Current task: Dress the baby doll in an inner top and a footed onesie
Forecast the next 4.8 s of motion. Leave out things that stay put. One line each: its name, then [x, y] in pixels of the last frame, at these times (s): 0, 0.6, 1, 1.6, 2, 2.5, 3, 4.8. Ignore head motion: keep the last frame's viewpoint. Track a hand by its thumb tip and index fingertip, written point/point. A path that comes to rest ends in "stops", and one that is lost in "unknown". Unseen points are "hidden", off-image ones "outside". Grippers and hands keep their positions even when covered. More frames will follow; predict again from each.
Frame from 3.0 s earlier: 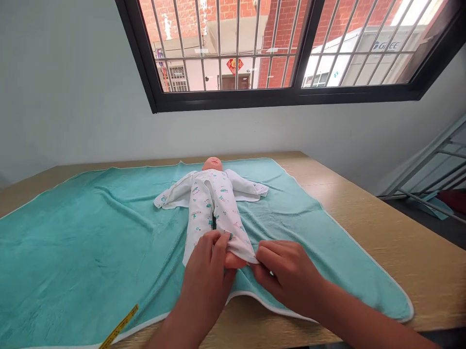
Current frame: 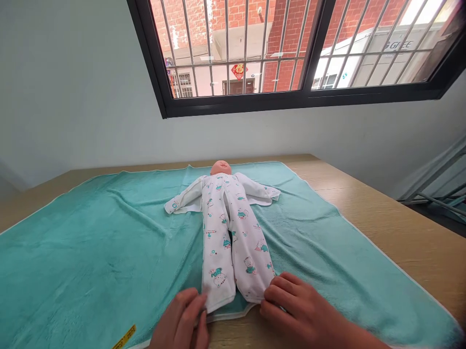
left hand: [200, 311]/[201, 291] [206, 295]/[209, 282] [192, 304]/[198, 296] [213, 289]/[212, 289] [208, 285]/[209, 282] [201, 291]/[203, 287] [201, 291]/[202, 287] [193, 246]/[193, 255]
right hand: [270, 306]/[266, 314] [269, 277]/[265, 281] [269, 285]/[262, 287] [244, 289]/[238, 293] [247, 281]/[250, 290] [240, 298]/[237, 298] [230, 291]/[235, 298] [249, 264]/[248, 272]

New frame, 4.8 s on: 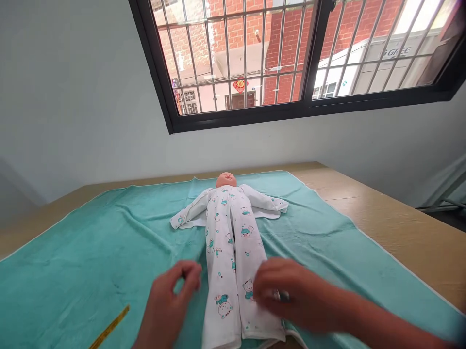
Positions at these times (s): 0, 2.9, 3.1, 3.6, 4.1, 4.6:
white printed baby pants: [233, 256] [232, 242] [233, 246] [235, 252] stops
right hand: [259, 288]/[259, 298] [245, 239]/[238, 233] [246, 240]/[239, 238] [248, 236]/[242, 239] [254, 228]/[258, 237] [274, 212]/[282, 214]

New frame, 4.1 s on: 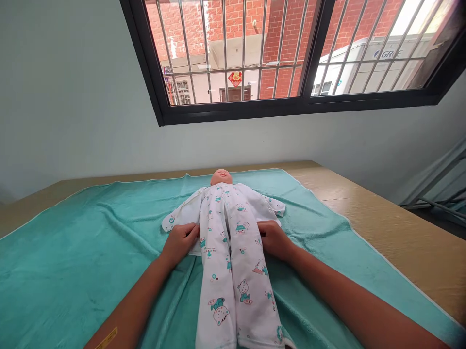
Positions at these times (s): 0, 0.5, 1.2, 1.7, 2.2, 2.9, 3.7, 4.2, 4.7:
white printed baby top: [252, 204] [251, 205] [252, 205] [252, 204] [254, 205] [259, 207] [219, 195] [214, 204] [220, 207]
left hand: [200, 224]/[191, 240] [182, 219]/[174, 224] [180, 221]/[171, 223] [182, 222]/[176, 224] [170, 217]/[169, 221] [169, 200]/[165, 202] [230, 213]/[235, 207] [236, 224]/[246, 221] [244, 235]/[249, 238]
right hand: [251, 232]/[256, 241] [272, 214]/[279, 215] [275, 214]/[283, 215] [277, 213]/[281, 215] [283, 207]/[285, 204] [276, 209]/[280, 215] [224, 203]/[224, 188] unknown

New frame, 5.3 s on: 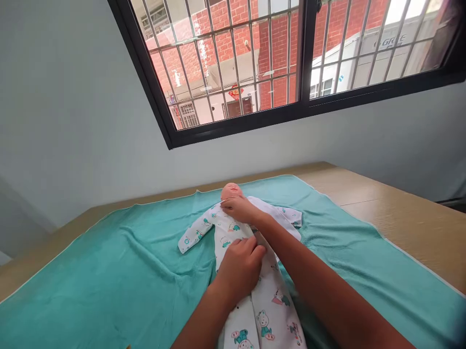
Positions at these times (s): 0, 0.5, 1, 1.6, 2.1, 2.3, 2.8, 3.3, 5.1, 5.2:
white printed baby top: [232, 229] [239, 228] [239, 238] [247, 223] [245, 224] [245, 230] [247, 224] [255, 230] [247, 229] [247, 229]
left hand: [256, 253]/[262, 256] [232, 258]/[237, 241] [219, 265]/[224, 263] [246, 297]/[250, 271] unknown
right hand: [223, 209]/[221, 213] [234, 202]/[226, 203] [215, 218]/[217, 220] [216, 217]/[217, 210] [213, 264]/[213, 239] [234, 326]/[221, 272] [290, 222]/[290, 218] [292, 229]/[294, 230] [264, 295]/[250, 285] [267, 291]/[252, 283]

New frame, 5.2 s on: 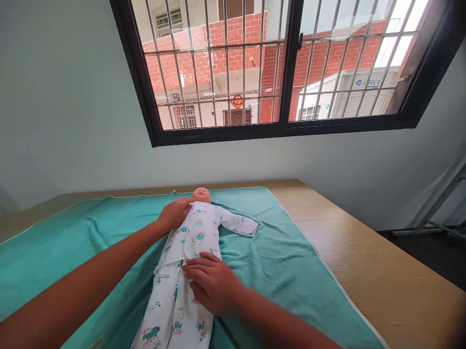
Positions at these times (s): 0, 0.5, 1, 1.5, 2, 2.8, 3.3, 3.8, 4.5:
white printed baby top: [198, 231] [195, 227] [190, 234] stops
left hand: [191, 206]/[195, 206] [191, 235]/[195, 223] [195, 232]/[196, 228] [193, 227]/[191, 230] [190, 222]/[189, 222] [188, 223]/[184, 221] [190, 224]/[185, 224] [191, 225]/[194, 221] [186, 219]/[187, 216]
right hand: [194, 287]/[182, 278] [195, 256]/[190, 257] [194, 229]/[197, 226] [193, 223]/[201, 229] [191, 220]/[197, 225] [191, 219]/[195, 226] [191, 230]/[194, 226] [190, 231]/[192, 224] [194, 216]/[198, 219]

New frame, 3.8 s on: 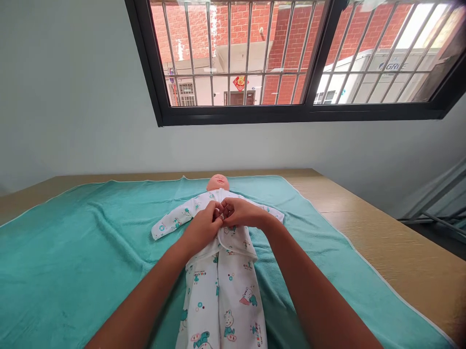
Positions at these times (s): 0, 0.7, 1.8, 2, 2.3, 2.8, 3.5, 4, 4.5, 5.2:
left hand: [222, 217]/[225, 213] [217, 210]/[216, 206] [219, 205]/[217, 207] [220, 201]/[217, 203] [221, 200]/[219, 201] [221, 200]/[221, 201] [220, 201]/[222, 203] [216, 204]/[219, 199] [218, 202]/[216, 197] [219, 202]/[218, 193]
right hand: [222, 224]/[223, 216] [225, 207]/[228, 210] [224, 202]/[226, 206] [222, 199]/[224, 204] [223, 199]/[225, 205] [222, 202]/[225, 206] [218, 204]/[220, 204] [220, 205]/[218, 205] [217, 207]/[217, 206] [219, 203]/[222, 204]

